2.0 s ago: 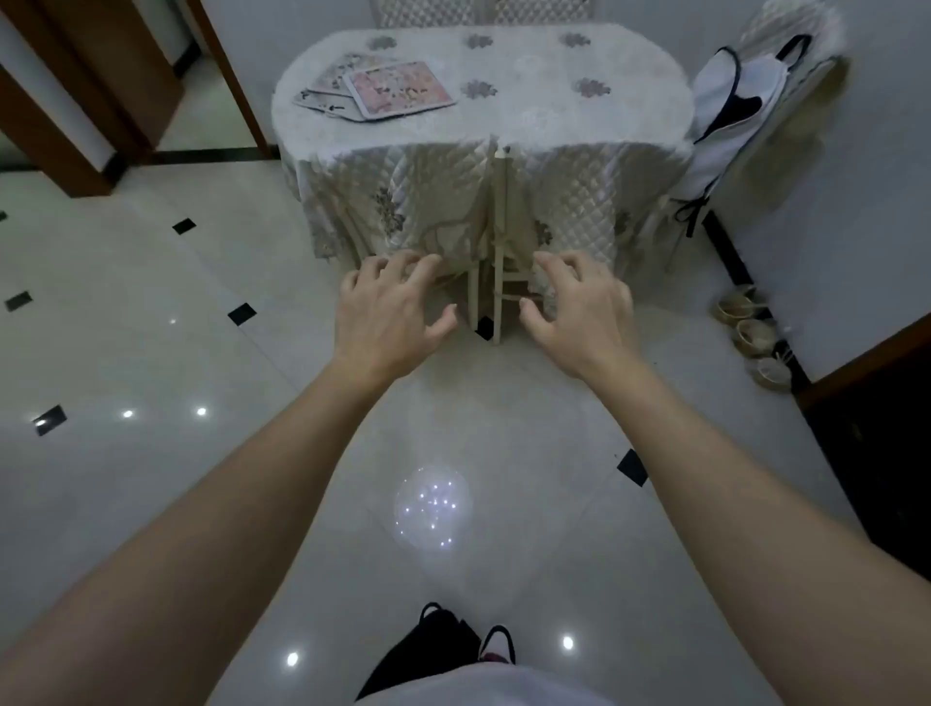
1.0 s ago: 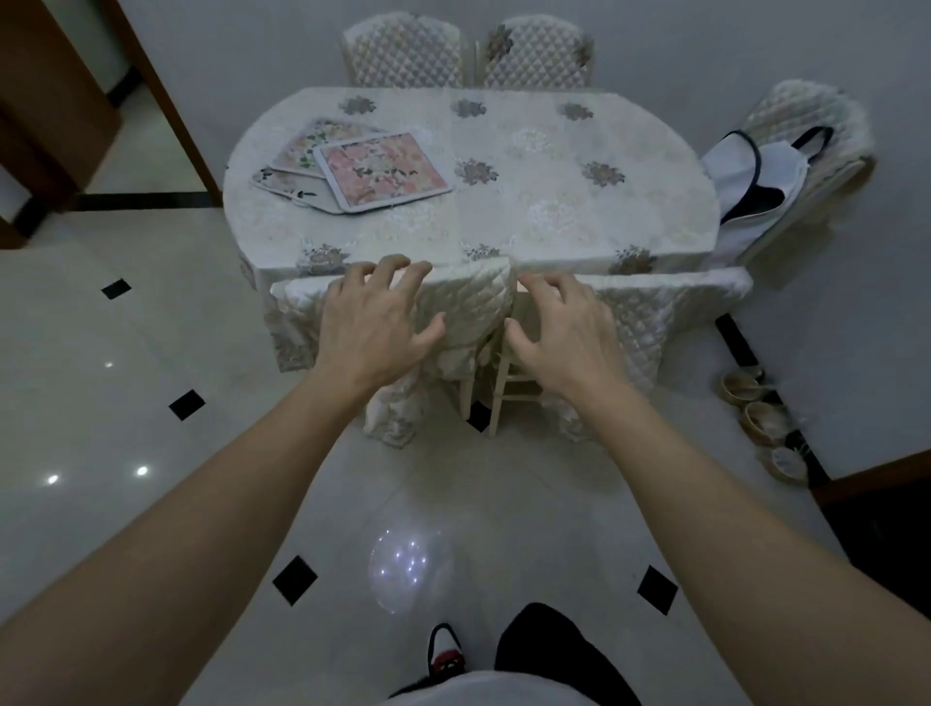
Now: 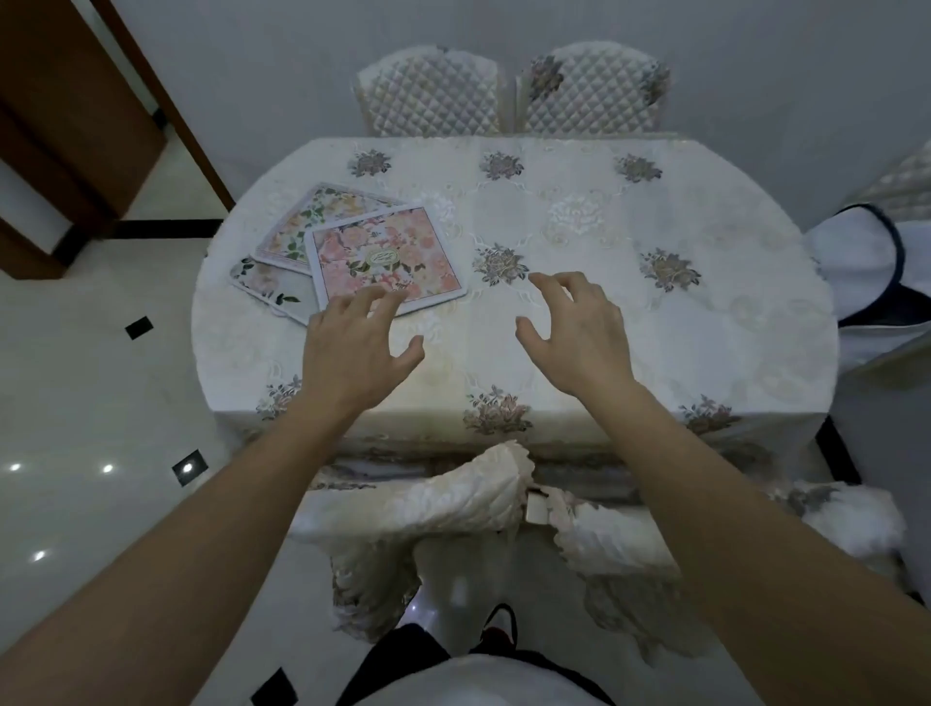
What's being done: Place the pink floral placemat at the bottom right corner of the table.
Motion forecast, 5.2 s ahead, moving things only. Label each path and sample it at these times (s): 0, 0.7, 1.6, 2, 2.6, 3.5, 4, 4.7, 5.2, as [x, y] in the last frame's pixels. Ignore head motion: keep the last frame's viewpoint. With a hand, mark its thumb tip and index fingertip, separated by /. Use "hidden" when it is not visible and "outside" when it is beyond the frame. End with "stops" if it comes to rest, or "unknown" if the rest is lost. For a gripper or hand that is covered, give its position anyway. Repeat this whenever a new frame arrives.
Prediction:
pink floral placemat: [384, 261] [384, 261] [381, 261] [384, 267] [434, 253] [611, 300] [610, 319] [607, 329] [608, 328]
left hand: [418, 339]/[400, 297] [341, 260]/[327, 248] [325, 263]/[311, 273] [323, 263]/[321, 276] [369, 245]/[368, 255] [551, 280]/[548, 293] [555, 296]/[553, 311] [551, 313]/[539, 326] [607, 320]/[598, 301]
right hand: [525, 320]/[538, 282] [469, 239]/[478, 209] [430, 244]/[443, 236] [432, 243]/[444, 251] [491, 222]/[497, 232] [687, 279]/[684, 290] [682, 303]/[679, 314] [680, 316]/[693, 328] [630, 313]/[632, 296]

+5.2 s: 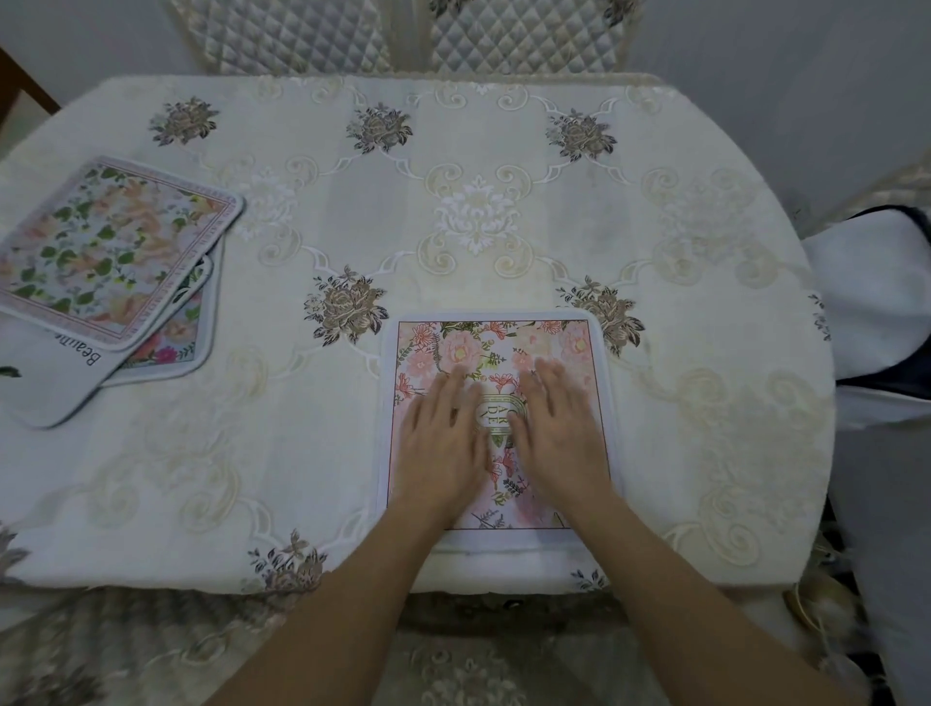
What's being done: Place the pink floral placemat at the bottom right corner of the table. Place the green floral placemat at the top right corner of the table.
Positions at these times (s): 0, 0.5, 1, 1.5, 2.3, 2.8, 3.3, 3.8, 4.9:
left hand: [480, 426]/[473, 385] [425, 416]/[391, 367] [415, 430]/[388, 387] [399, 477]/[378, 420] [120, 609]/[88, 552] outside outside outside outside
right hand: [518, 413]/[529, 376] [551, 414]/[587, 362] [597, 407]/[610, 384] [503, 475]/[521, 425] [260, 544]/[290, 470] [87, 531]/[128, 463] [47, 433]/[83, 387] [109, 320]/[139, 292] [155, 256]/[188, 257]

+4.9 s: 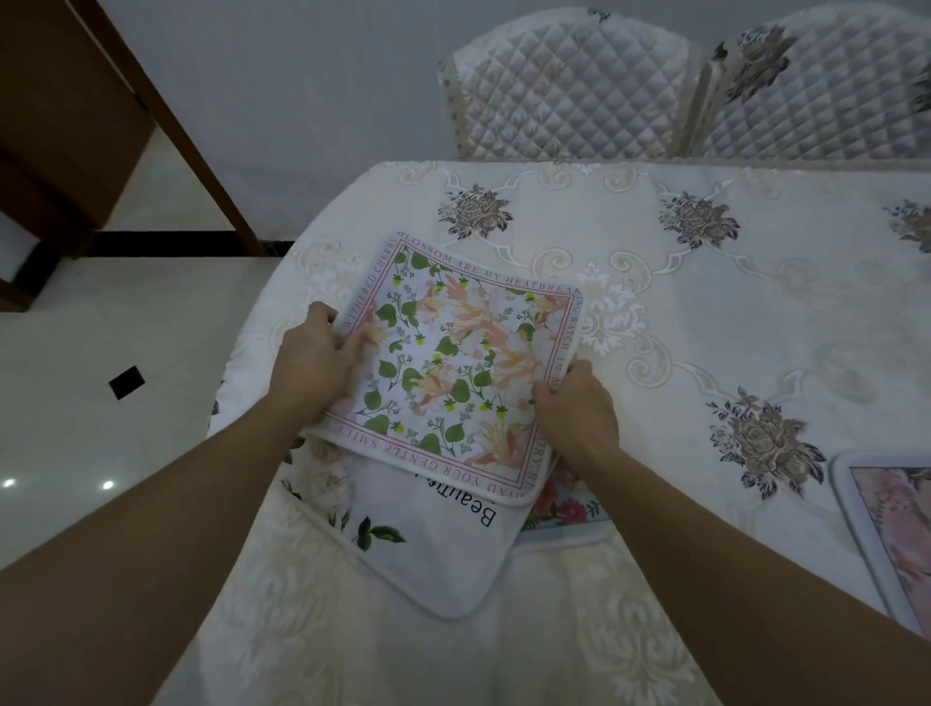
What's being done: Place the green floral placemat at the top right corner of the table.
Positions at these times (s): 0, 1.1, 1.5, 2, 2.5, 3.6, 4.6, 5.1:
green floral placemat: [448, 361] outside outside outside outside [908, 248] [894, 239] [894, 239]
left hand: [368, 324]/[341, 329] outside outside outside outside [836, 236]/[822, 203] [902, 298]/[841, 263] outside
right hand: [540, 380]/[558, 376] outside outside outside outside outside outside outside

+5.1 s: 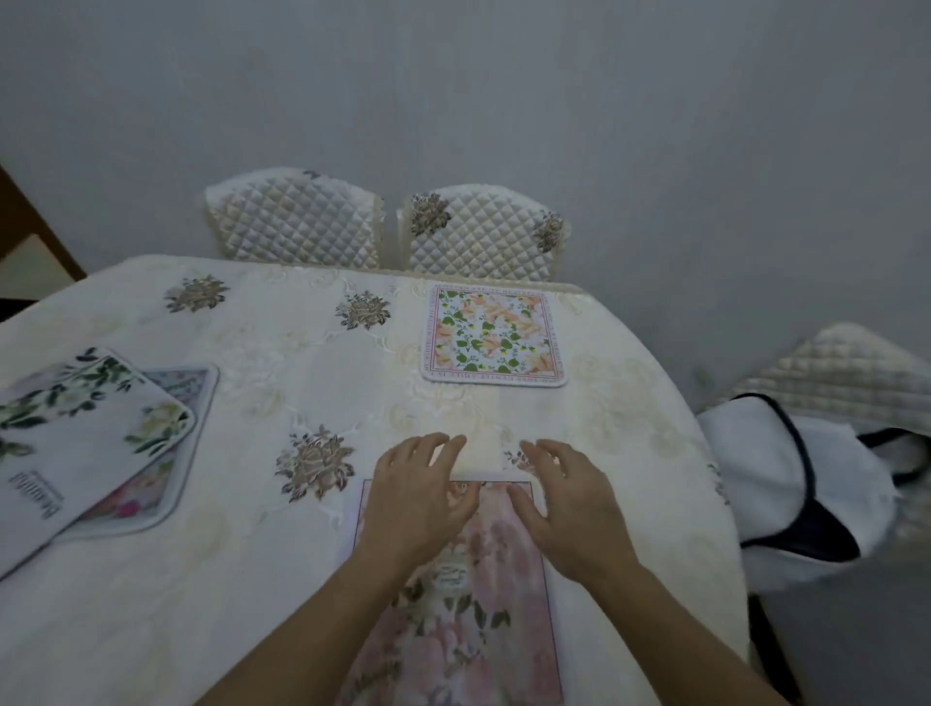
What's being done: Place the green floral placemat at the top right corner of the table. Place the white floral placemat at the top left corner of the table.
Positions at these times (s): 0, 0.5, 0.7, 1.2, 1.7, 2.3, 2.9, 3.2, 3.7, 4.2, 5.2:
white floral placemat: [65, 444] [65, 444] [65, 444] [65, 444] [65, 444] [65, 444] [65, 444] [65, 444] [73, 462] [74, 464] [55, 546]
left hand: [473, 485]/[457, 447] [501, 678]/[468, 586] outside/[441, 658] outside unknown
right hand: [514, 487]/[525, 451] [570, 670]/[573, 590] outside/[567, 634] outside unknown

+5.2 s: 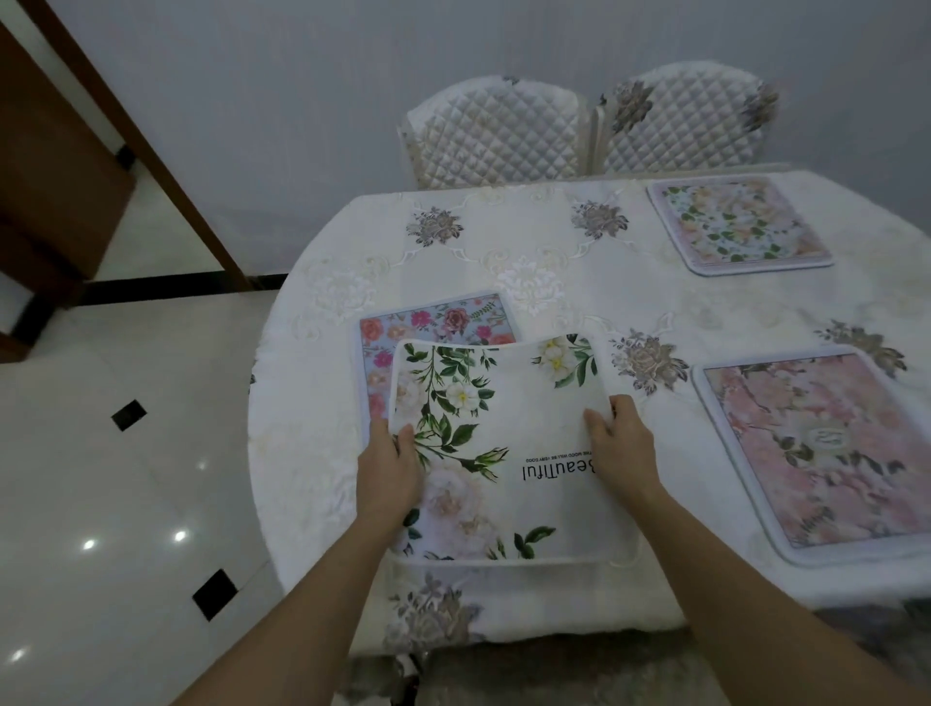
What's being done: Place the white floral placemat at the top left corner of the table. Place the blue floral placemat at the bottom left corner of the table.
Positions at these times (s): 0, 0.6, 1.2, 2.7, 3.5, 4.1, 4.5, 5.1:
white floral placemat: [502, 447] [538, 428] [542, 280] [519, 243] stops
left hand: [408, 425]/[405, 443] [431, 407]/[431, 423] [466, 256]/[463, 269] [476, 229]/[462, 211] [493, 236]/[482, 214] [489, 255]/[470, 230] [529, 296]/[505, 267] [444, 412]/[412, 383]
right hand: [592, 411]/[597, 416] [625, 407]/[623, 400] [601, 263]/[605, 264] [552, 227]/[567, 214] [530, 233]/[546, 206] [578, 244]/[596, 215] [578, 294]/[586, 260] [555, 381]/[572, 340]

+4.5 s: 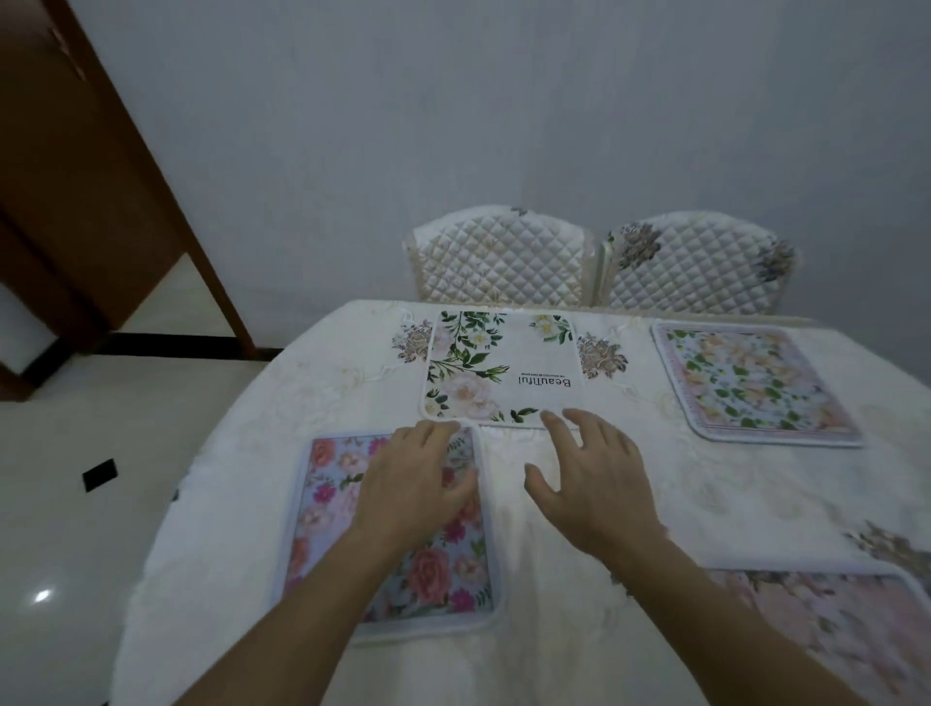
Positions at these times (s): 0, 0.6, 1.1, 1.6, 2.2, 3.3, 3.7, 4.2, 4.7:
blue floral placemat: [390, 521] [390, 521] [401, 516] [406, 519] [448, 562] [519, 703] [517, 704] outside outside
left hand: [475, 467]/[457, 422] [327, 627]/[307, 567] [305, 525]/[272, 517] [300, 512]/[282, 530] [314, 562]/[310, 583] [388, 688]/outside [385, 686]/outside [378, 701]/[350, 672] [484, 692]/[479, 625]
right hand: [534, 473]/[553, 427] [471, 613]/[510, 544] [477, 515]/[504, 486] [471, 504]/[489, 516] [530, 552]/[538, 565] outside outside outside/[667, 700] [497, 691]/[508, 625]

